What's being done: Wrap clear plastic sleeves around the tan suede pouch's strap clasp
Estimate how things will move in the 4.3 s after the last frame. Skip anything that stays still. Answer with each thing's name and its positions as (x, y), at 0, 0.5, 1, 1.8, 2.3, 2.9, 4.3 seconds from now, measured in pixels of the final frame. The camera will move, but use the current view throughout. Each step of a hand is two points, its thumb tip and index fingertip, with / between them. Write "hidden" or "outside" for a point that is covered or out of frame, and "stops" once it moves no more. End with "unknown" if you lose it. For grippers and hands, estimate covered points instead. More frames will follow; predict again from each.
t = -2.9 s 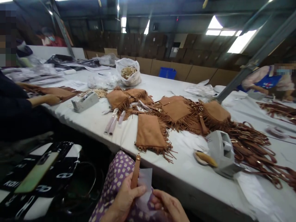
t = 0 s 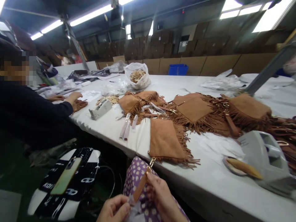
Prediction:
tan suede fringed pouch with wrist strap: (166, 142) (168, 143) (167, 148) stops
long clear plastic sleeve: (134, 211) (132, 201) (139, 197) (145, 182) (145, 190) (144, 191) (140, 190)
left hand: (132, 202)/(134, 207) (136, 190)/(133, 191) (147, 178)/(143, 182) (149, 179)/(144, 169) (152, 177)/(145, 182) (152, 165)/(147, 168) (143, 175)/(141, 182)
right hand: (146, 173)/(144, 180) (150, 163)/(150, 168) (154, 162)/(150, 171) (153, 167)/(151, 172) (157, 163)/(155, 171) (153, 170)/(147, 177) (144, 173)/(143, 180)

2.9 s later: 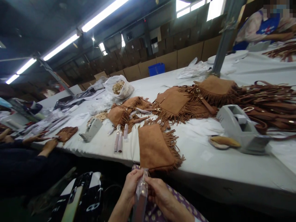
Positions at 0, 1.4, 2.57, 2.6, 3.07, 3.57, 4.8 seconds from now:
long clear plastic sleeve: (141, 196) (138, 196) (144, 186) (144, 186) (145, 190) (143, 196) hidden
left hand: (144, 167)/(142, 172) (138, 180)/(140, 188) (142, 187)/(143, 180) (142, 188)/(144, 180) (143, 201)/(144, 185) (135, 190)/(137, 185) unknown
right hand: (145, 172)/(143, 181) (139, 178)/(141, 185) (143, 179)/(145, 185) (143, 178)/(145, 185) (143, 171)/(146, 184) (145, 172)/(146, 182) (270, 126)/(268, 132)

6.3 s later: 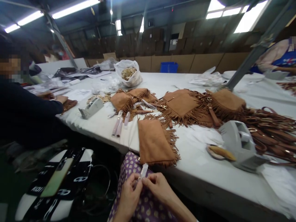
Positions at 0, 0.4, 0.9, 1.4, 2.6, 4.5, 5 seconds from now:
long clear plastic sleeve: (143, 175) (142, 175) (141, 180) (143, 184) (148, 186) (157, 188) (157, 188)
left hand: (143, 178)/(143, 182) (142, 175)/(142, 181) (137, 175)/(137, 174) (144, 175)/(143, 185) (150, 188)/(148, 182) (142, 166)/(148, 162) unknown
right hand: (142, 177)/(145, 188) (141, 175)/(147, 187) (142, 176)/(147, 186) (151, 174)/(153, 188) (160, 171)/(158, 173) (161, 162)/(161, 152) (151, 170)/(152, 161)

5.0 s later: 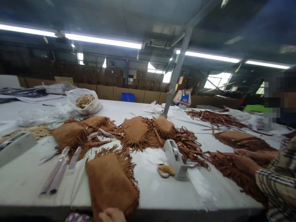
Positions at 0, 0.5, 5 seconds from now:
right hand: outside/(104, 206) (102, 214)/(100, 218) (150, 189)/(144, 191)

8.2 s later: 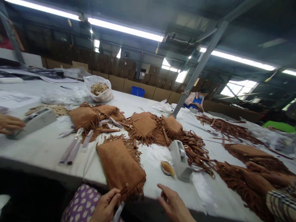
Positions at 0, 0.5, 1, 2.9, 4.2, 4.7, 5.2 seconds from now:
small clear plastic sleeve: hidden hidden hidden (132, 174) hidden hidden (127, 184)
left hand: (120, 191)/(120, 198) (121, 190)/(120, 199) (120, 191)/(119, 199) (121, 181)/(124, 187) unknown
right hand: (160, 194)/(156, 182) (150, 175)/(152, 176) (157, 195)/(154, 198) (134, 171)/(131, 172) unknown

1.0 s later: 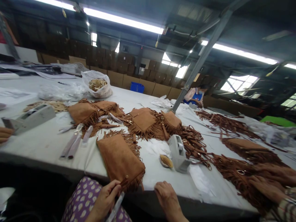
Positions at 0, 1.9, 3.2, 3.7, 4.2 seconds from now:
small clear plastic sleeve: hidden (133, 168) hidden hidden (128, 177)
left hand: (121, 184)/(120, 191) (122, 175)/(125, 180) unknown
right hand: (156, 187)/(154, 190) (135, 165)/(132, 166) unknown

